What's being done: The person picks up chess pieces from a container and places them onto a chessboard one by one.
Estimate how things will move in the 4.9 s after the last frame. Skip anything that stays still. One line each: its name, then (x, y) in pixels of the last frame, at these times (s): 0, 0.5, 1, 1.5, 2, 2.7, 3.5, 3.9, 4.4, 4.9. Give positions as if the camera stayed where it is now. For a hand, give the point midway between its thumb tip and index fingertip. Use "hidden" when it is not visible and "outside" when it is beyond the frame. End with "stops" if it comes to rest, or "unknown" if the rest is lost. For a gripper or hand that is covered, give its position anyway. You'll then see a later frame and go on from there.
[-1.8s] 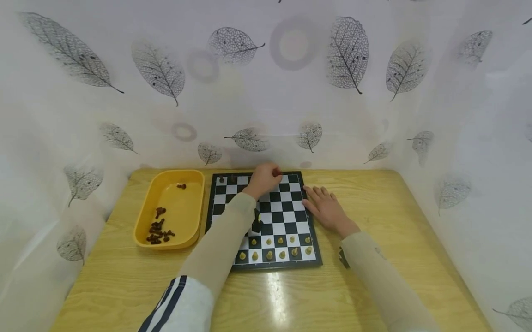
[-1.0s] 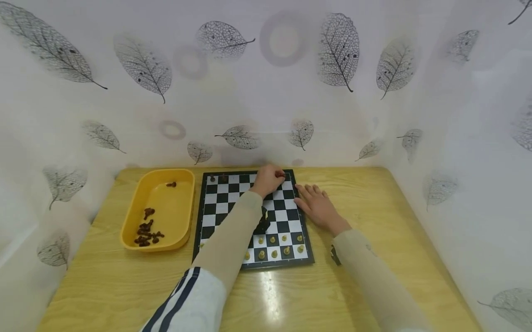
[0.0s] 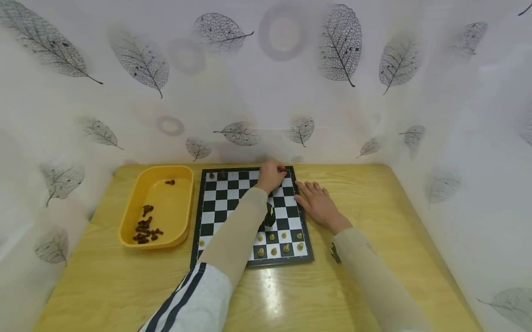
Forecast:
left hand: (286, 171) (285, 171) (277, 167) (264, 159) (212, 158) (163, 185) (149, 202) (153, 206) (156, 208) (151, 203)

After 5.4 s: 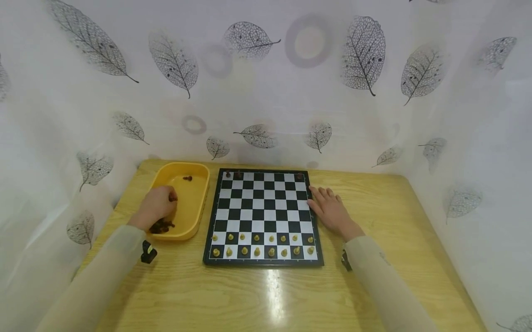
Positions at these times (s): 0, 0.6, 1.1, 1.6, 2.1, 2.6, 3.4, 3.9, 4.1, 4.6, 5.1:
dark brown chess piece: (172, 197) (172, 198) (175, 186) (187, 174) (211, 163) (229, 164) (259, 167) (272, 170) (277, 170) (285, 172) (287, 170)
left hand: (174, 201) (173, 201) (180, 187) (193, 175) (216, 165) (234, 165) (266, 170) (277, 173) (282, 173) (290, 175) (292, 173)

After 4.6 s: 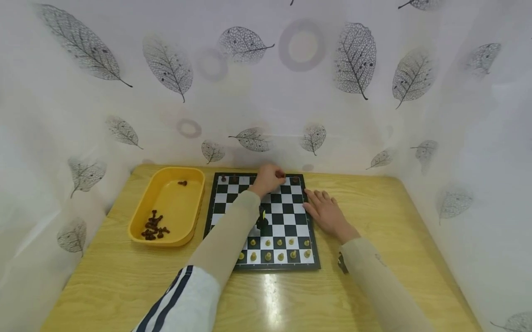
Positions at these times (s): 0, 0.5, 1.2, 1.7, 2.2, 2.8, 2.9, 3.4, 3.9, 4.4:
left hand: (285, 178) (287, 176) (287, 178) (287, 179) (287, 179) (288, 180) (287, 180) (279, 171) (254, 157) (209, 155)

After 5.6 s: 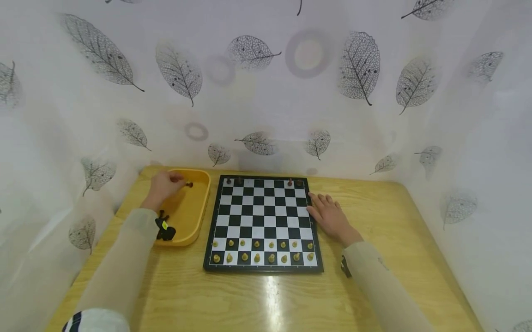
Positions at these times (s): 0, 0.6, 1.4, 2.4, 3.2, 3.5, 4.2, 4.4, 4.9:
dark brown chess piece: (189, 184) (189, 185) (185, 185) (185, 188) (184, 179) (187, 174) (198, 164) (204, 163) (221, 163)
left hand: (184, 180) (187, 185) (188, 187) (185, 191) (185, 181) (189, 176) (201, 166) (208, 166) (225, 165)

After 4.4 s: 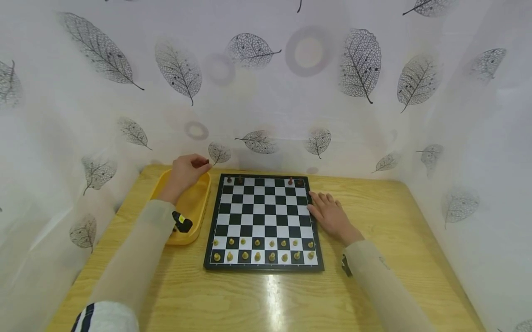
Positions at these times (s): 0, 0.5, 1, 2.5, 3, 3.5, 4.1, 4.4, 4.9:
dark brown chess piece: (205, 162) (222, 162) (241, 166) (273, 175) (278, 176) (279, 177) (278, 178) (279, 178) (280, 182)
left hand: (208, 165) (226, 164) (246, 168) (278, 180) (282, 180) (282, 181) (282, 181) (282, 181) (276, 166)

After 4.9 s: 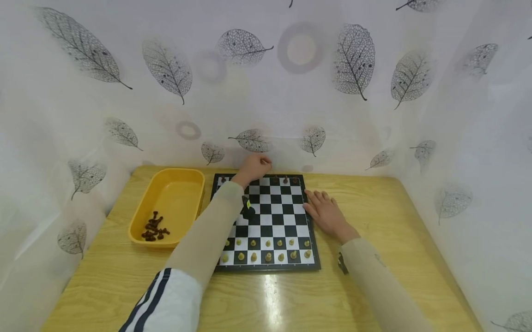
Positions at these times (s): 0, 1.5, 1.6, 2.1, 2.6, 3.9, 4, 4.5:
dark brown chess piece: (155, 216) (155, 216) (155, 216) hidden hidden (161, 207) stops
left hand: (271, 165) (178, 185) (174, 189) (164, 206) (162, 213) (172, 207) stops

